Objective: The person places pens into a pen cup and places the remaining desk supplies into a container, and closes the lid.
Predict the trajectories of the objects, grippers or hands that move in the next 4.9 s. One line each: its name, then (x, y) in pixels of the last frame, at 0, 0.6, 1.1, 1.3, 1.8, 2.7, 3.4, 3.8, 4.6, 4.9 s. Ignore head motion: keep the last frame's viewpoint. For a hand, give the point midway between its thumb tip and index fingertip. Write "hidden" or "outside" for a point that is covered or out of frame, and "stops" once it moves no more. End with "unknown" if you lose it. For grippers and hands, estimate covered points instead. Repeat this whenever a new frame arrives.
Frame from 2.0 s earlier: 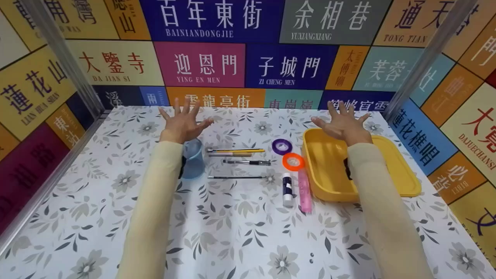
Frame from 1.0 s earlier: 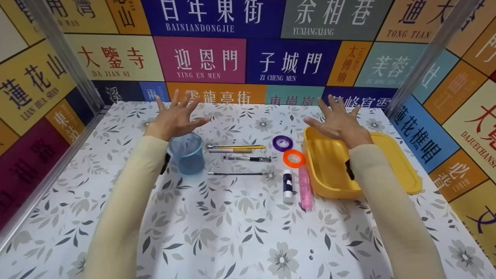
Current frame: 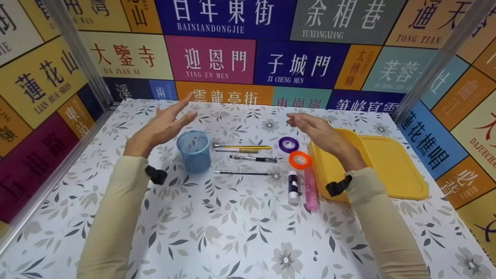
left hand: (201, 100) (185, 111) (188, 126) (189, 130) (193, 140) (198, 142) stops
right hand: (295, 114) (285, 121) (272, 142) (268, 146) (262, 158) (266, 168) (267, 171) (267, 171) (266, 167) (266, 161)

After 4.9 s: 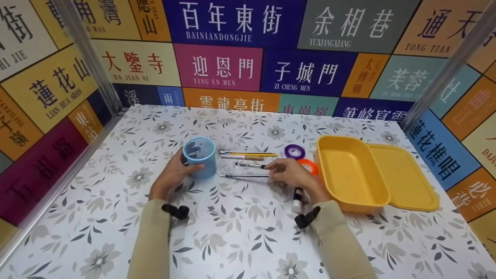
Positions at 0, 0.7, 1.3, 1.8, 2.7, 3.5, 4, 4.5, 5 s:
thin black pencil: (248, 176) (254, 169) (255, 162) (245, 145) (220, 126) (215, 144) stops
right hand: (272, 169) (275, 147) (275, 138) (262, 117) (239, 100) (231, 122) (228, 130) (231, 132) (245, 135)

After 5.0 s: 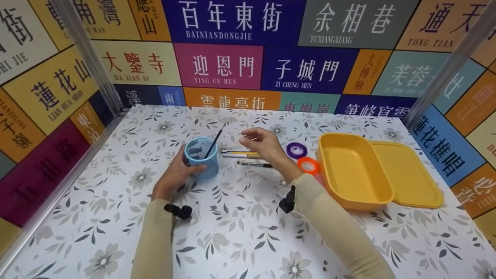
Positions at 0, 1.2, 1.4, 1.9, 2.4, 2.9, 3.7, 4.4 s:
clear gel pen with black grip: (260, 164) (260, 164) (260, 164) (258, 165) (258, 165) (258, 169) (259, 164) (248, 155)
right hand: (246, 134) (275, 149) (275, 152) (274, 158) (276, 165) (276, 166) (275, 162) (272, 140)

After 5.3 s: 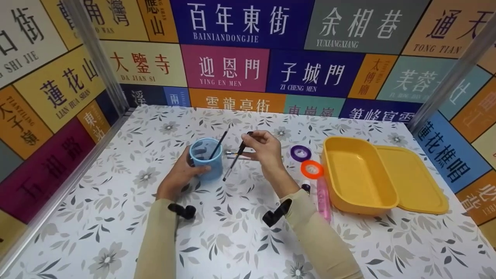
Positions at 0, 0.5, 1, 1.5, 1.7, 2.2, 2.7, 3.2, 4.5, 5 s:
clear gel pen with black grip: (237, 157) (233, 140) (231, 141) (225, 144) (222, 147) (215, 150) stops
right hand: (252, 133) (252, 123) (249, 126) (240, 127) (237, 130) (231, 139) (236, 141) (247, 136) (270, 146) (271, 154)

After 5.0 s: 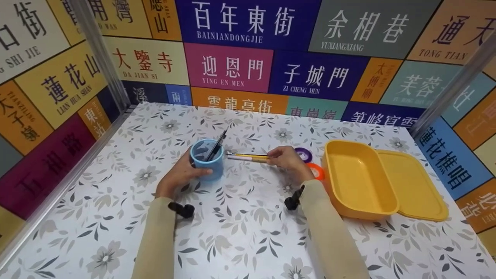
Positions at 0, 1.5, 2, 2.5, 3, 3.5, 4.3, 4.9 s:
white pen with gold cap: (250, 159) (250, 160) (249, 159) (256, 154) (253, 147) (242, 140) (228, 140) (220, 147)
right hand: (272, 156) (270, 159) (271, 150) (273, 133) (271, 121) (263, 116) (247, 120) (236, 129)

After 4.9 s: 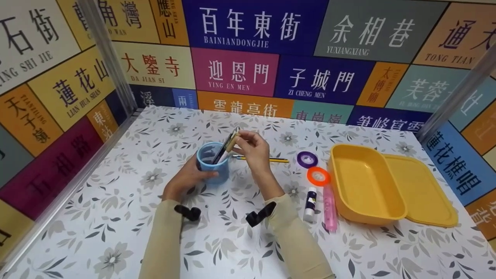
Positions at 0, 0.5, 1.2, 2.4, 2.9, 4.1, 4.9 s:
yellow pencil: (273, 160) (273, 160) (273, 160) (273, 160) (262, 164) (256, 157) (257, 156)
right hand: (242, 132) (245, 136) (267, 135) (285, 151) (286, 158) (280, 141) (278, 121)

